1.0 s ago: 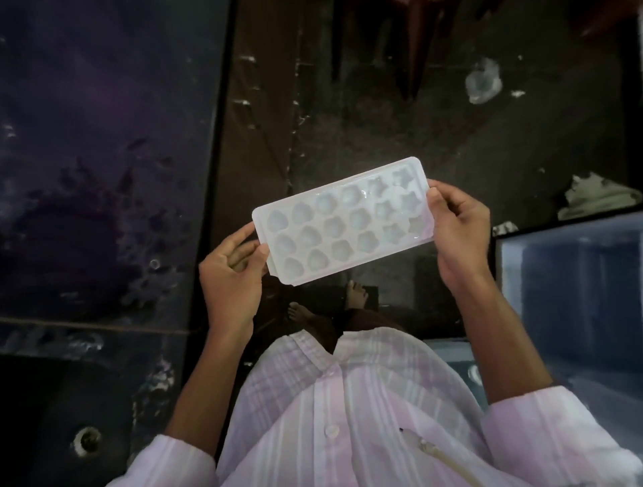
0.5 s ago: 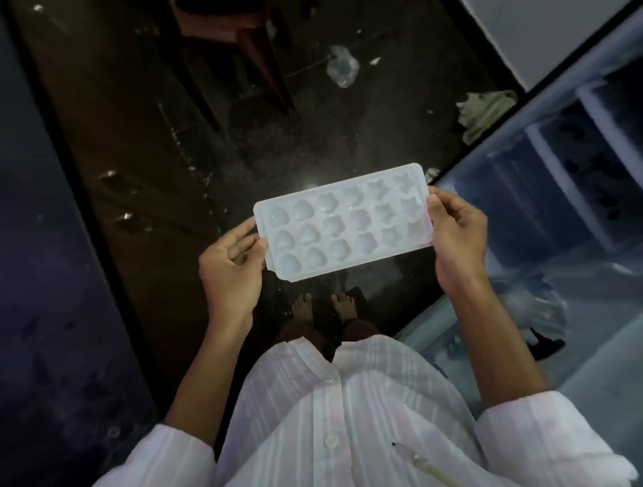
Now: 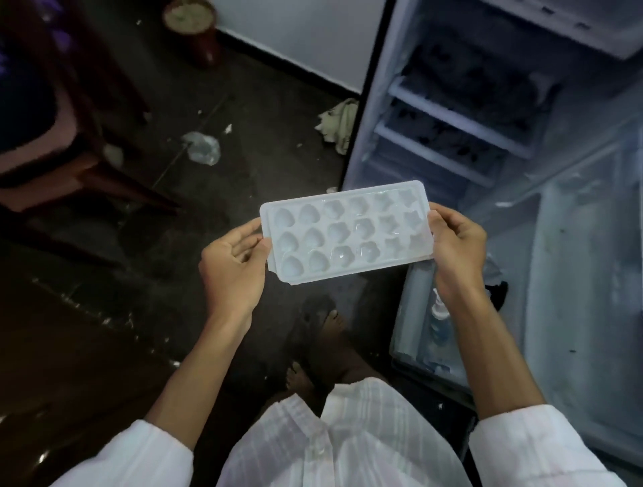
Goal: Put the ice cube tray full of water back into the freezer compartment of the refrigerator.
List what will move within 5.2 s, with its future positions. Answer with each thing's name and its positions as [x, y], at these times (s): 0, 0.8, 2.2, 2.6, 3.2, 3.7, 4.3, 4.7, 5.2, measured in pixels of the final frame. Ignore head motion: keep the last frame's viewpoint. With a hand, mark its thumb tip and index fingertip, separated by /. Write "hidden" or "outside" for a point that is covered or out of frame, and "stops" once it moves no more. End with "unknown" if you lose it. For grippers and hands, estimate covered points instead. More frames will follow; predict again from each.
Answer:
white plastic ice cube tray: [348, 232] [504, 69] outside outside outside stops
left hand: [268, 240]/[261, 216] [436, 32]/[439, 19] outside unknown
right hand: [434, 213]/[422, 206] [582, 91]/[583, 82] outside unknown

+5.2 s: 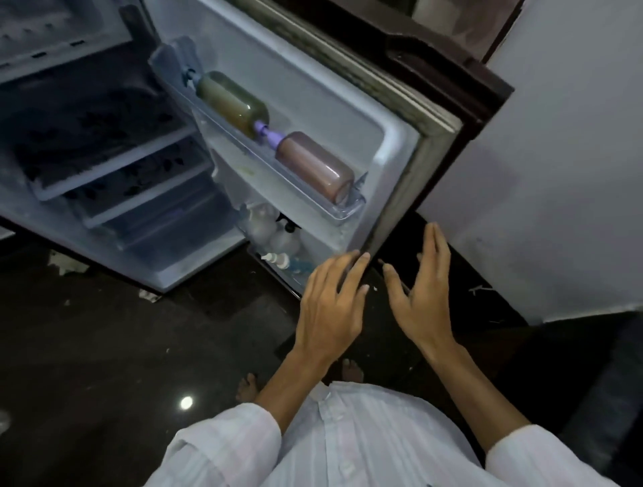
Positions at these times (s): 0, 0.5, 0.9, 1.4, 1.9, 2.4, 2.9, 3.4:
maroon refrigerator door: [316, 156] [306, 164] [256, 179] [207, 180] [151, 160] [131, 135] [113, 120] [114, 113]
left hand: [362, 284]/[361, 255] [387, 291]/[385, 264] [390, 291]/[377, 257] [308, 278]/[283, 258] [181, 300]/[158, 289] [37, 287]/[24, 273] outside outside
right hand: [387, 265]/[428, 226] [398, 261]/[417, 214] [402, 214]/[406, 180] [305, 247]/[290, 234] [161, 279]/[141, 270] outside outside outside

